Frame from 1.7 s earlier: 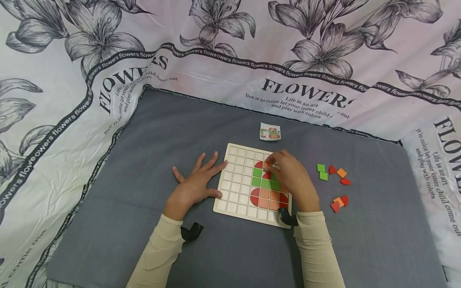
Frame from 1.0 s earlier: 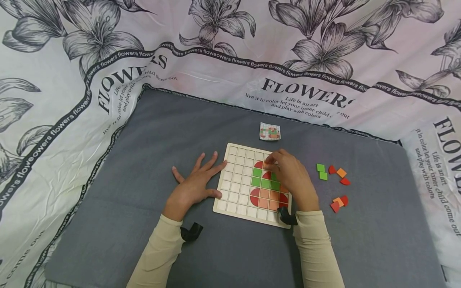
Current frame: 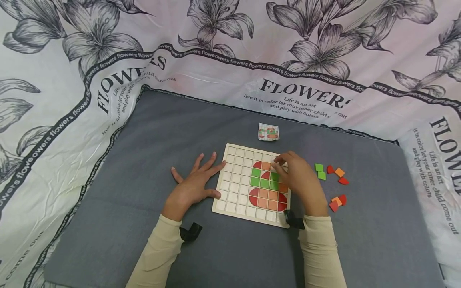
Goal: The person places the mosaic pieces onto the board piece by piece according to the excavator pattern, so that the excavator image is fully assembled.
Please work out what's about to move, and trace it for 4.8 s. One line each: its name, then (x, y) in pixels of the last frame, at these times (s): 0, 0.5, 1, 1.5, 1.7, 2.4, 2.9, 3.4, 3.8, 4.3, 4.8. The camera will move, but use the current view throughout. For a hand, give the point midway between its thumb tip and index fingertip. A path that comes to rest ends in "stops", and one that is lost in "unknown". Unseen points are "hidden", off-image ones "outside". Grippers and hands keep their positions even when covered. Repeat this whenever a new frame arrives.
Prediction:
red quarter-circle tile: (344, 181) (344, 181) (344, 181) (344, 181) (345, 180) (344, 180) (341, 180) (318, 171) (302, 164) (282, 163) (275, 166)
right hand: (277, 165) (303, 163) (336, 168) (350, 180) (345, 181) (343, 178) (343, 178) (321, 168) (304, 163) (283, 163) (276, 166)

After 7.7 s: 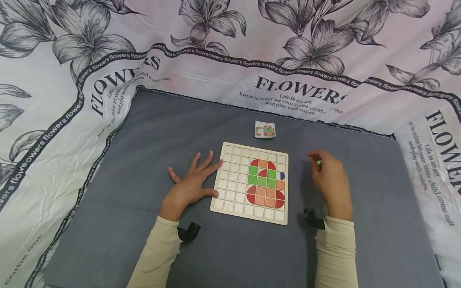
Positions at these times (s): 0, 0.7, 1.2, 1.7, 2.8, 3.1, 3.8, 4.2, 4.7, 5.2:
orange square tile: hidden (335, 166) (333, 168) (319, 159) (249, 164) (245, 167) stops
right hand: (313, 157) (340, 165) (337, 167) (323, 160) (254, 166) (250, 169) (249, 170) (248, 170) (252, 172) (256, 170)

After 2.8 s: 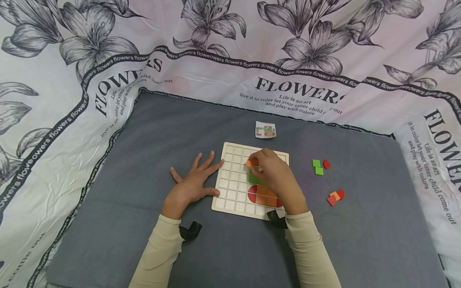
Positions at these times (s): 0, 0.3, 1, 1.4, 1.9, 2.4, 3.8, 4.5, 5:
right hand: (254, 165) (250, 168) (250, 170) (249, 170) (252, 171) (257, 169) (320, 165) (323, 172) (316, 167)

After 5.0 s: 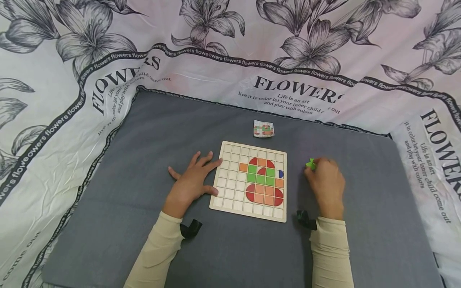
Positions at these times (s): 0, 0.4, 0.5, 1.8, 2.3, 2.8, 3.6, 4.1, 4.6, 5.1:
green square tile: (310, 165) (291, 158) (287, 157) (237, 162) (234, 166) stops
right hand: (314, 166) (295, 158) (291, 157) (239, 165) (237, 167) (237, 167) (240, 166) (253, 160) (295, 169) (332, 190)

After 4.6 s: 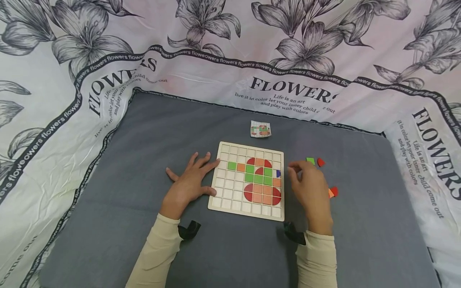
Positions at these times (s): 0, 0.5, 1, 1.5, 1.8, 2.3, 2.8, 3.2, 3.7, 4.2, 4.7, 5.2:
red quarter-circle tile: (325, 198) (325, 197) (326, 197) (320, 193) (298, 180) (268, 164) (241, 160) (229, 161) (223, 163) stops
right hand: (292, 168) (329, 189) (326, 197) (322, 193) (304, 182) (273, 168) (246, 164) (233, 164) (227, 164) stops

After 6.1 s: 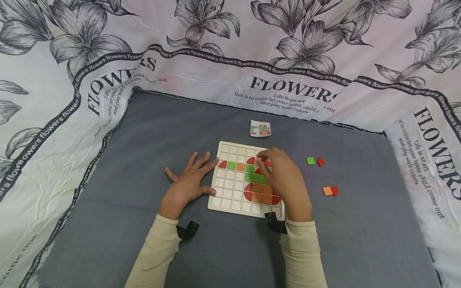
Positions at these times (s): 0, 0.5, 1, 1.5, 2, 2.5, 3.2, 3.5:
green square tile: (310, 161) (310, 161) (310, 160) (311, 161) (309, 159) (278, 154) (233, 163) (224, 169)
right hand: (260, 161) (299, 151) (314, 159) (313, 158) (313, 157) (283, 152) (237, 164) (228, 168)

